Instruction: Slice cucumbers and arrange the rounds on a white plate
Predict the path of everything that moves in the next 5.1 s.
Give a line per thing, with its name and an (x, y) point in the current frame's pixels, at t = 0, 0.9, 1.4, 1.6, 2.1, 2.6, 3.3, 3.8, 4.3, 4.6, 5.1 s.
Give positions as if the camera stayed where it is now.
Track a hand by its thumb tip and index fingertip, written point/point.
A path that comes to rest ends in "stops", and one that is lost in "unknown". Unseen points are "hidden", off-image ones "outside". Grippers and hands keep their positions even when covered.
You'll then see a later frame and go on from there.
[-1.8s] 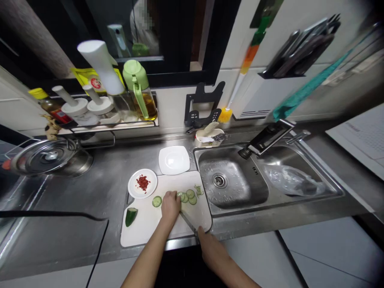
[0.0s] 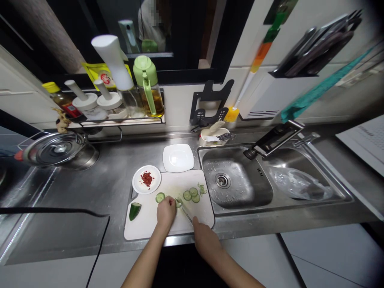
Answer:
round cucumber slice: (179, 202) (179, 203) (172, 198) (163, 197) stops
round cucumber slice: (187, 195) (187, 195) (187, 195) (187, 195) (187, 195) (186, 195) (184, 195) (176, 203) stops
left hand: (172, 201)/(174, 205) (172, 201)/(175, 204) (167, 200)/(169, 202) (158, 199)/(160, 200) (158, 197)/(158, 197) (191, 193)/(190, 189) (182, 194)/(183, 193) (173, 201)/(174, 195) (174, 201)/(175, 202) stops
right hand: (203, 233)/(195, 219) (204, 237)/(194, 221) (210, 242)/(199, 223) stops

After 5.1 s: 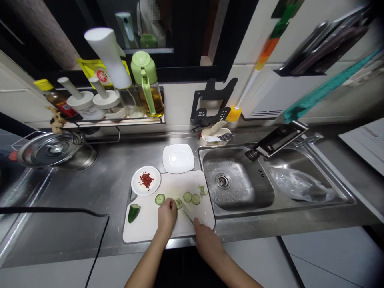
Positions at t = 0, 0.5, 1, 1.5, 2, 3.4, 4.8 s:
round cucumber slice: (179, 203) (179, 204) (179, 204) (177, 202) (161, 199) stops
round cucumber slice: (188, 197) (188, 197) (188, 197) (188, 197) (188, 197) (187, 196) (179, 200)
left hand: (172, 203)/(175, 204) (173, 203)/(175, 204) (173, 202)/(175, 204) (172, 203)/(174, 204) (157, 199)/(156, 200) (181, 195)/(181, 195) (174, 201)/(175, 203)
right hand: (204, 235)/(195, 221) (203, 232)/(195, 221) (202, 233)/(193, 219) (211, 242)/(199, 224) (211, 241)/(199, 223) (211, 240)/(200, 224) (203, 231)/(194, 216)

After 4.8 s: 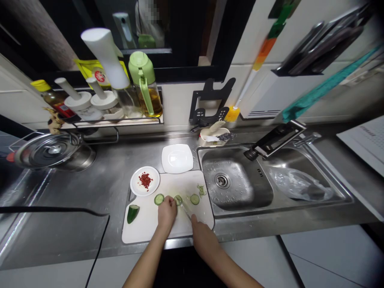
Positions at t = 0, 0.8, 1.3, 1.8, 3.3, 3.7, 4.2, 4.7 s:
black-handled kitchen knife: (188, 212) (188, 211) (193, 220) (194, 223) (195, 224) (194, 221) (194, 218) (191, 216)
round cucumber slice: (178, 200) (178, 200) (179, 200) (162, 198) stops
round cucumber slice: (194, 199) (194, 199) (194, 199) (194, 199) (197, 201) (185, 199) (180, 204) (180, 205)
left hand: (173, 201)/(174, 203) (173, 201)/(174, 202) (174, 201)/(175, 204) (161, 200)/(161, 201) (191, 199)/(193, 198) (180, 198)/(182, 199) (175, 202)/(177, 205) (174, 203)/(176, 206)
right hand: (202, 231)/(193, 216) (200, 233)/(191, 217) (214, 246)/(201, 226) (217, 248)/(203, 228) (211, 243)/(201, 229) (213, 242)/(201, 228) (213, 239)/(202, 224) (206, 235)/(196, 224)

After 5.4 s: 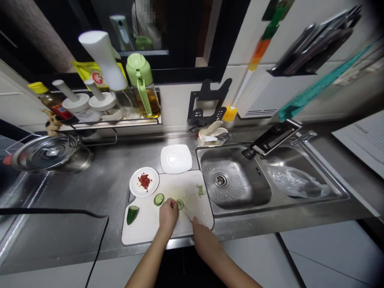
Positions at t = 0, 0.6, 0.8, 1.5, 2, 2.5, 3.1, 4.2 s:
black-handled kitchen knife: (189, 215) (191, 218) (192, 221) (191, 220) (191, 220) (197, 208) (203, 194) (208, 226)
round cucumber slice: (180, 204) (181, 205) (180, 204) (161, 197) stops
left hand: (175, 203)/(177, 206) (174, 203)/(176, 206) (175, 203)/(178, 206) (156, 198)/(156, 200) (156, 200)/(155, 198) (157, 205)/(155, 199) (157, 205)/(156, 200) (163, 163)/(162, 165)
right hand: (203, 232)/(195, 221) (207, 241)/(197, 224) (212, 244)/(201, 227) unknown

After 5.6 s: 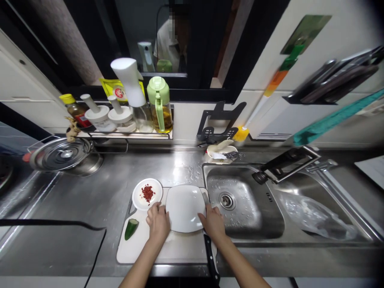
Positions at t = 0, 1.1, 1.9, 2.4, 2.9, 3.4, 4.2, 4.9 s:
round cucumber slice: hidden (160, 215) (161, 215) (179, 217) (183, 217) (186, 204) (185, 193) (184, 190)
left hand: (164, 213)/(165, 208) (157, 216)/(156, 210) (161, 215)/(160, 217) (178, 216)/(175, 217) (183, 207)/(182, 213) (183, 199)/(183, 198) (181, 189)/(183, 189) (181, 199)/(186, 191)
right hand: (201, 214)/(205, 210) (202, 218)/(205, 211) (200, 217)/(202, 208) (182, 215)/(179, 216) (188, 218)/(185, 220) (191, 207)/(189, 208) (190, 195)/(189, 195) (191, 208)/(184, 199)

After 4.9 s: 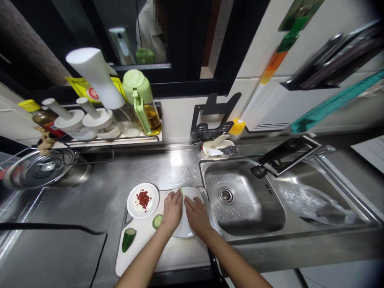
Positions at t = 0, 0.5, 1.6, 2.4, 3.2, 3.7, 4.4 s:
round cucumber slice: (158, 222) (158, 222) (159, 220) (159, 222) (174, 218) (179, 215) (183, 207)
left hand: (179, 201)/(184, 192) (180, 203)/(184, 192) (155, 220)/(156, 212) (154, 221)/(156, 220) (172, 208)/(175, 213) (178, 211)/(177, 208) (180, 207)/(178, 203)
right hand: (190, 210)/(183, 201) (188, 211)/(183, 201) (191, 217)/(187, 209) (188, 226)/(183, 218) (178, 216)/(176, 218) (184, 215)/(184, 218) (186, 206)/(185, 210)

